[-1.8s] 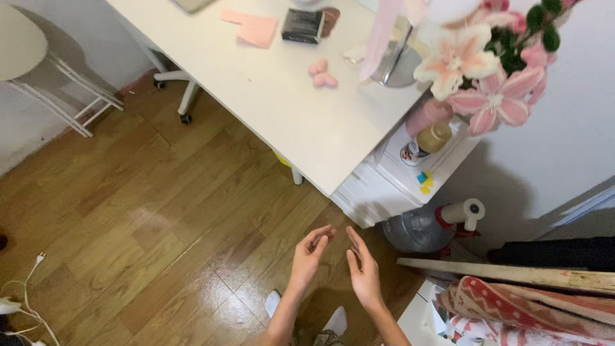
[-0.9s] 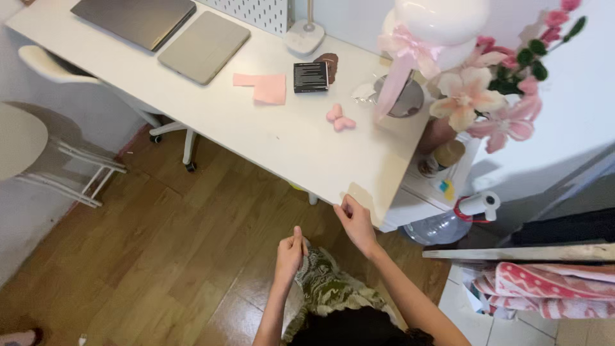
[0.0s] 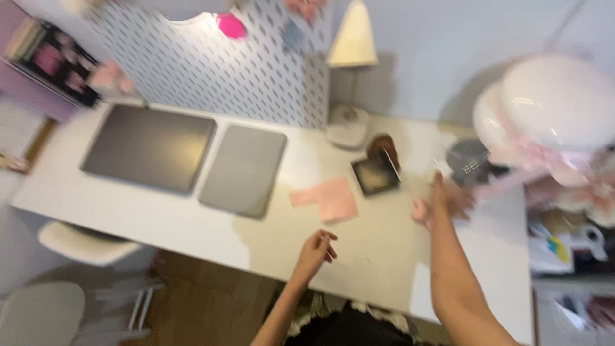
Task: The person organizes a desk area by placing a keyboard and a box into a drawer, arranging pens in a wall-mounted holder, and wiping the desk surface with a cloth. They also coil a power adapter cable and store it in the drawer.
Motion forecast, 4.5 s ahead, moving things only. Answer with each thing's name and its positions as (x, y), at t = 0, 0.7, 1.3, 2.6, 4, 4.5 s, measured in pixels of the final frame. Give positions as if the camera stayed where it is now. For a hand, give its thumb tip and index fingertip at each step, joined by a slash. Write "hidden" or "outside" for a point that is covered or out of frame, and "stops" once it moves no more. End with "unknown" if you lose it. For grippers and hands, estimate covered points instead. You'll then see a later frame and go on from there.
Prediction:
clear packet of stickers: (439, 171) (369, 180) (342, 152) (146, 162) (176, 147) (171, 124)
left hand: (326, 235)/(334, 238) (370, 199)/(370, 181) (331, 150)/(352, 148) (149, 176)/(146, 183) (181, 160)/(173, 162) (74, 10)/outside
right hand: (434, 173)/(470, 192) (366, 206)/(370, 204) (371, 154)/(374, 129) (160, 159)/(163, 156) (187, 136)/(191, 137) (187, 129)/(191, 128)

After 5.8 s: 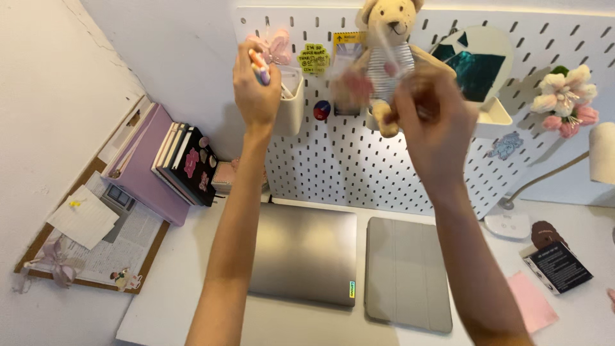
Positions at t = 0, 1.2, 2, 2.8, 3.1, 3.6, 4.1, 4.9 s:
clear packet of stickers: (363, 82) (279, 50) (280, 54) (285, 52) (289, 67) (291, 76) hidden hidden
bunch of pastel pens: (263, 71) (270, 75) (262, 54) (277, 61) (274, 56) (266, 58) (282, 56) (295, 60)
left hand: (272, 65)/(260, 51) (280, 68)/(266, 56) (275, 56)/(256, 26) (288, 65)/(277, 39) (283, 59)/(274, 43) (282, 65)/(256, 39) (303, 78)/(248, 36) (294, 77)/(282, 36)
right hand: (397, 94)/(400, 89) (288, 27)/(288, 18) (292, 39)/(286, 26) (284, 31)/(286, 30) (280, 39)/(278, 32) (289, 59)/(288, 52) (292, 34)/(290, 31) (290, 67)/(290, 64)

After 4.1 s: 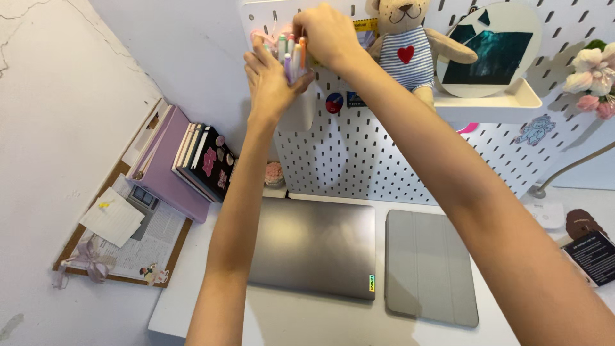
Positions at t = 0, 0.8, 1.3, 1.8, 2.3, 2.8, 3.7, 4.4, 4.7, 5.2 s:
pink L-shaped cloth: (549, 294) (549, 294) (549, 294) (549, 294) (549, 294) (549, 294) (549, 294) (579, 303) outside (572, 335)
bunch of pastel pens: (291, 57) (304, 60) (300, 74) (287, 63) (288, 54) (305, 48) hidden hidden hidden hidden
left hand: (313, 78)/(256, 38) (305, 77)/(290, 36) (272, 74)/(266, 65) (260, 54)/(242, 37) (275, 41)/(270, 29) (306, 55)/(297, 40) (509, 321)/(525, 298) (497, 324)/(500, 315) (495, 331)/(498, 324) (570, 333)/(553, 320)
right hand: (301, 33)/(299, 30) (298, 69)/(298, 65) (317, 72)/(313, 46) (311, 84)/(307, 48) (310, 84)/(307, 56) (319, 86)/(315, 66) outside/(573, 336) (531, 298)/(563, 292) outside (586, 336)/(577, 332)

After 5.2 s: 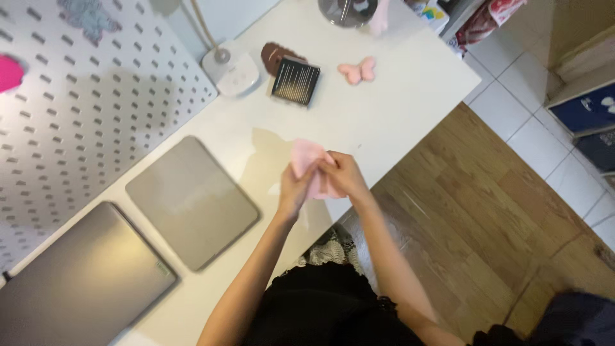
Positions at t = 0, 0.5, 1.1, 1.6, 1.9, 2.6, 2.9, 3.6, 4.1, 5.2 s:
pink L-shaped cloth: (313, 167) (329, 145) (347, 117) stops
pink butterfly bow: (357, 71) (354, 71) (324, 86) (315, 104) (309, 106) (301, 118) (302, 116) (298, 114) (330, 122) (562, 88)
black night-light box: (295, 82) (295, 82) (295, 82) (312, 87) (304, 101) (296, 118) (299, 116) (292, 114) (318, 116) (602, 54)
brown dog-face coaster: (277, 57) (277, 57) (277, 57) (277, 57) (277, 57) (294, 48) (306, 7) outside stops
left hand: (314, 166)/(308, 163) (319, 151)/(302, 134) (326, 84)/(328, 90) (314, 103)/(319, 112) (309, 105)/(313, 109) (302, 117)/(302, 122) (303, 115)/(305, 121) (298, 114)/(301, 119) (327, 121)/(329, 122) (573, 81)/(562, 87)
right hand: (323, 158)/(321, 158) (346, 98)/(346, 70) (338, 74)/(332, 69) (326, 100)/(330, 59) (325, 94)/(318, 90) (292, 46)/(292, 37) (312, 11)/(309, 14) (332, 4)/(336, 10) (353, 109)/(349, 111) (595, 95)/(599, 38)

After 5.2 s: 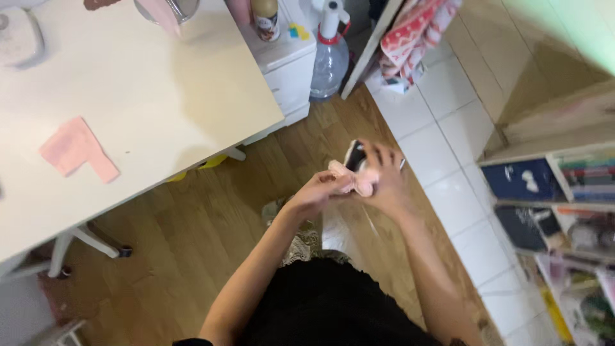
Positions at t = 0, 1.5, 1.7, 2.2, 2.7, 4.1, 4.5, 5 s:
pink butterfly bow: (353, 179) (428, 66) (419, 66) (362, 99) (334, 112) (329, 105) (341, 95) (314, 101)
black night-light box: (370, 160) (411, 64) (404, 65) (350, 96) (328, 106) (312, 113) stops
left hand: (343, 178)/(350, 178) (427, 66)/(417, 73) (414, 66)/(405, 73) (363, 100)/(345, 111) (293, 126)/(280, 119) (305, 115)/(300, 115) (305, 120)/(297, 115) (324, 113)/(302, 110)
right hand: (350, 200)/(363, 143) (424, 51)/(421, 61) (421, 57)/(416, 63) (364, 95)/(361, 98) (337, 108)/(334, 109) (333, 100)/(331, 104) (347, 92)/(344, 94) (316, 98)/(315, 98)

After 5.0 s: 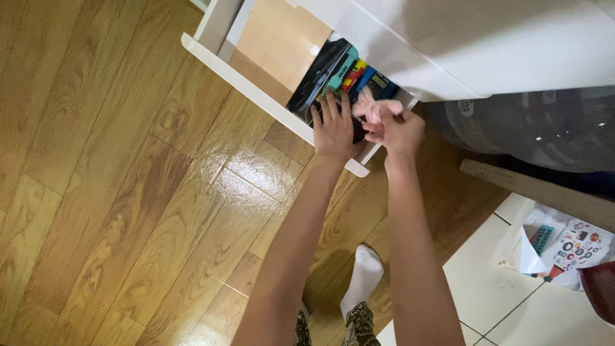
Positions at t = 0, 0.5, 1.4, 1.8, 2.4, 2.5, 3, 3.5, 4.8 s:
pink butterfly bow: (375, 108) (361, 96) hidden hidden hidden hidden hidden hidden hidden
white plastic drawer: (273, 106) (273, 106) outside hidden hidden hidden hidden hidden hidden
left hand: (362, 146)/(341, 89) (332, 145)/(314, 104) (289, 40)/outside (304, 142)/(273, 97) unknown
right hand: (385, 109)/(384, 107) (361, 135)/(369, 128) (328, 74)/(352, 41) (346, 150)/(374, 115) unknown

